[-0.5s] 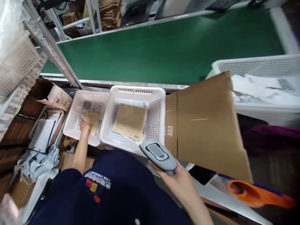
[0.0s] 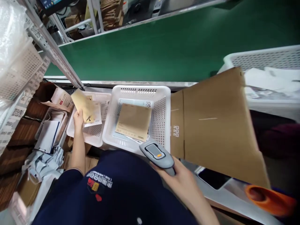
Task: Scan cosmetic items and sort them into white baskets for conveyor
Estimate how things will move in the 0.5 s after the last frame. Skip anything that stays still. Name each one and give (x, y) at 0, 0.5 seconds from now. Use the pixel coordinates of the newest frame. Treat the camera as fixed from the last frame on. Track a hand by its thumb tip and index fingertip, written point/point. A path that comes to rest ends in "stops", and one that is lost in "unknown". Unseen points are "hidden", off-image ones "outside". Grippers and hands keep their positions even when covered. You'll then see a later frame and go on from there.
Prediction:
gray barcode scanner: (157, 156) (161, 144)
yellow and white flat packet: (108, 117) (128, 108)
right hand: (153, 160)/(153, 155) (157, 151)/(159, 148)

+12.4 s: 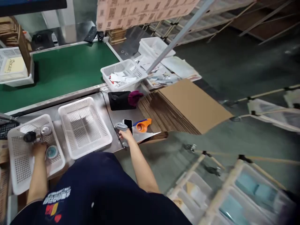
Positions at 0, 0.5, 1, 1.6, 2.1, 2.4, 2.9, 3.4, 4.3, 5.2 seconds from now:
gray barcode scanner: hidden (109, 135) (97, 132) (90, 135) (96, 139) (83, 138) (94, 138) (88, 137) (79, 140) (92, 138)
small clear cosmetic packet: hidden (41, 142) (65, 126) (75, 126) (78, 129) stops
round lilac cosmetic jar: (46, 131) (46, 131) (46, 131) (46, 131) (47, 130) (46, 129) (79, 132) stops
round teal cosmetic jar: (52, 152) (52, 152) (52, 152) (52, 152) (52, 152) (52, 152) (52, 152) (52, 152) (67, 129) (77, 119)
round white cosmetic jar: hidden hidden (38, 159) (38, 159) (38, 159) (38, 159) (38, 159) (38, 159) (38, 159) (45, 143)

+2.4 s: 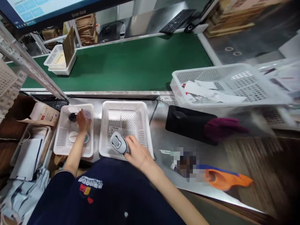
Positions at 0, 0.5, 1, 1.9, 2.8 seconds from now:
gray barcode scanner: (119, 143) (131, 149) (123, 143) (115, 143) (131, 148)
round lilac cosmetic jar: (87, 116) (114, 133) stops
round teal cosmetic jar: (86, 138) (86, 138) (86, 138) (107, 126) (121, 121)
round white cosmetic jar: (73, 137) (73, 137) (73, 137) (73, 137) (83, 128)
left hand: (90, 119)/(84, 110) (100, 123)/(95, 115) (73, 120)/(69, 115) (109, 130)/(107, 116) (80, 124)/(85, 124)
right hand: (127, 151)/(123, 143) (137, 156)/(134, 151) (127, 150)/(128, 147) (124, 152)/(121, 144) (137, 157)/(133, 151)

